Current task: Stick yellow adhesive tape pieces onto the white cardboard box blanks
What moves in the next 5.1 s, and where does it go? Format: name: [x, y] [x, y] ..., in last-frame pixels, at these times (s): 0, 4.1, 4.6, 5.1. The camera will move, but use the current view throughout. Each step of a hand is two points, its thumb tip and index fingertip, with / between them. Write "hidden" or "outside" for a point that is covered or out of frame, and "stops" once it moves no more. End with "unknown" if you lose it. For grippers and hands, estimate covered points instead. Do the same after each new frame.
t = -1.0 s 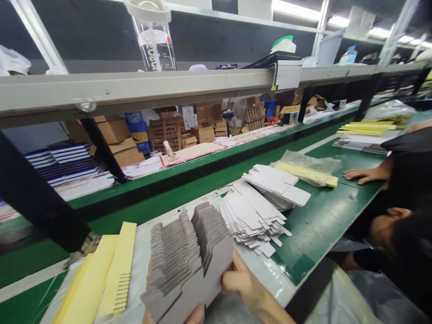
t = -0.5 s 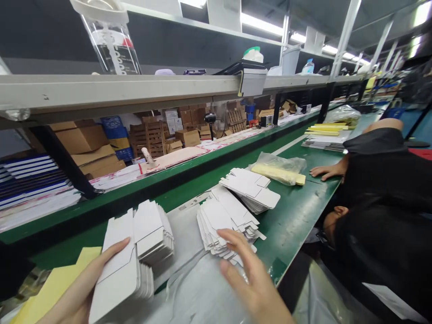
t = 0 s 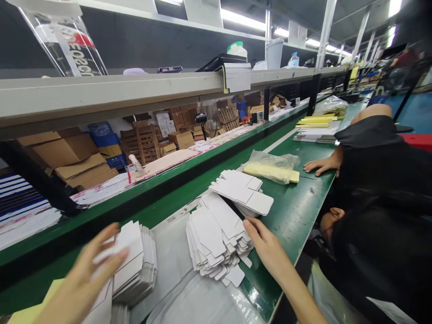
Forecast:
stack of white box blanks: [216, 238] hidden [207, 233] [199, 243]
right hand: [246, 221]/[243, 217] [210, 144]/[208, 157] [213, 267]/[222, 217] [204, 224]/[204, 231]

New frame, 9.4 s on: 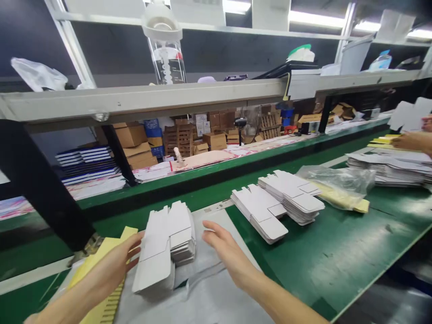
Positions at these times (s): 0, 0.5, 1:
stack of white box blanks: [164, 245] [171, 232] [259, 205]
left hand: [147, 235]/[152, 233] [170, 227]/[162, 216] [261, 202]/[259, 205]
right hand: [205, 233]/[202, 224] [201, 224]/[195, 208] [287, 201]/[281, 193]

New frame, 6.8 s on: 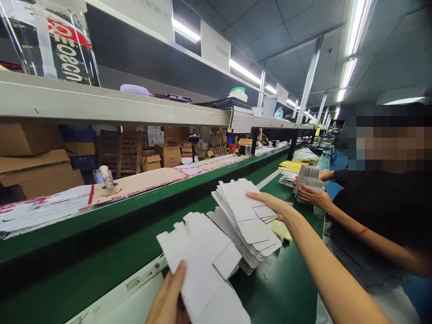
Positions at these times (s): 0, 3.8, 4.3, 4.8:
stack of white box blanks: [201, 270] hidden outside outside
stack of white box blanks: [244, 221] [242, 235] stops
left hand: [181, 261]/[185, 259] outside [174, 240]/[177, 259] [191, 257]/[187, 280]

